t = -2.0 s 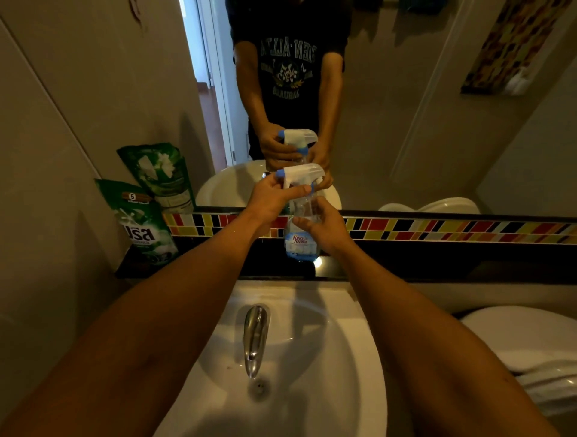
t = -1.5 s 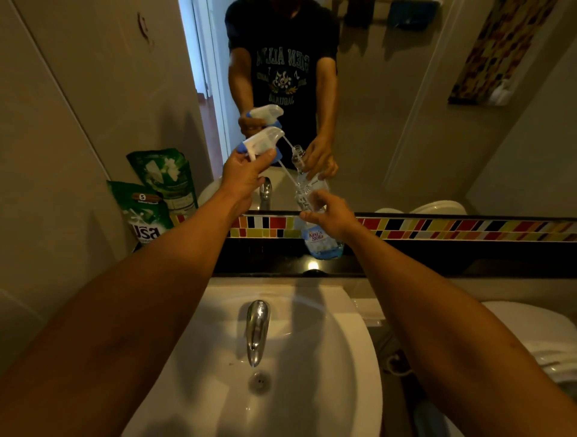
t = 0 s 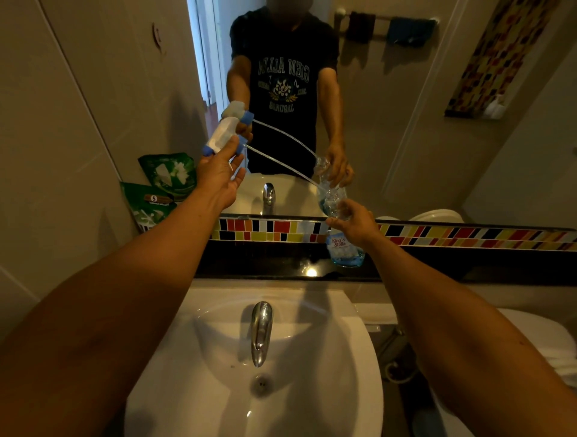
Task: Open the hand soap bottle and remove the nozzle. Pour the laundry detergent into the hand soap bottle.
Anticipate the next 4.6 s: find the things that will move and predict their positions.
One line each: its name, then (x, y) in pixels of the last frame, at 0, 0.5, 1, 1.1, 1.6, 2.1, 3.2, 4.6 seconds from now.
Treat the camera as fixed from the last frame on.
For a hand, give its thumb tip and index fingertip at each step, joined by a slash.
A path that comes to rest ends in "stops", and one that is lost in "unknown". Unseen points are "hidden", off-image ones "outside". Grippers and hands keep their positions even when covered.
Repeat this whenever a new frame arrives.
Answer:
clear plastic bottle with blue label: (341, 232) (335, 232) (310, 235) (304, 237) (286, 237) (284, 236) (288, 232) (288, 232)
white and blue spray nozzle: (225, 138) (211, 179) (228, 231) (232, 235) (240, 246) (238, 250) (233, 260) hidden
green laundry detergent pouch: (151, 214) (151, 214) (151, 214) (151, 214) (151, 214) (151, 214) (151, 214) (172, 219)
left hand: (237, 143)/(233, 145) (212, 182)/(199, 182) (229, 238)/(224, 235) (232, 241)/(228, 239) (240, 250)/(234, 254) (234, 254)/(228, 258) (171, 253)/(160, 240) (138, 193)/(142, 191)
right hand: (328, 220)/(333, 209) (330, 218)/(335, 208) (308, 222)/(311, 213) (302, 224)/(305, 215) (281, 228)/(285, 214) (280, 232)/(286, 217) (234, 250)/(244, 232) (203, 221)/(199, 223)

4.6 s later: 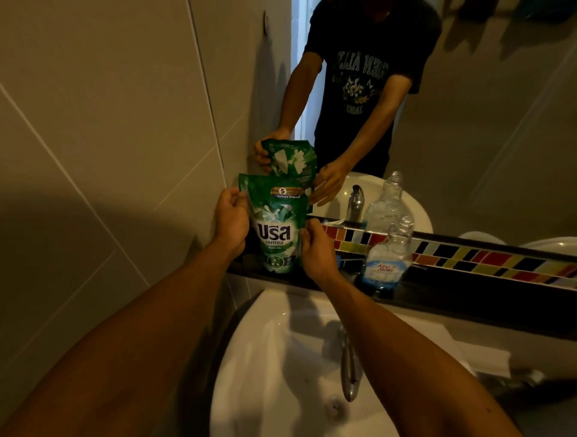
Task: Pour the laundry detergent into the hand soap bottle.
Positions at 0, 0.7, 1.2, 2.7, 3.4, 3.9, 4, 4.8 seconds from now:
green laundry detergent pouch: (275, 225) (351, 222) (351, 236) (360, 237) (357, 238) (355, 237) stops
left hand: (244, 194)/(248, 192) (331, 164)/(341, 168) (343, 177)/(343, 178) (362, 176)/(362, 180) (361, 176)/(360, 180) (363, 174)/(364, 180) (363, 174)/(365, 179) (366, 172)/(368, 176)
right hand: (303, 229)/(298, 230) (375, 238)/(361, 231) (374, 254)/(361, 252) (384, 261)/(370, 260) (380, 259)/(367, 261) (378, 258)/(364, 259) stops

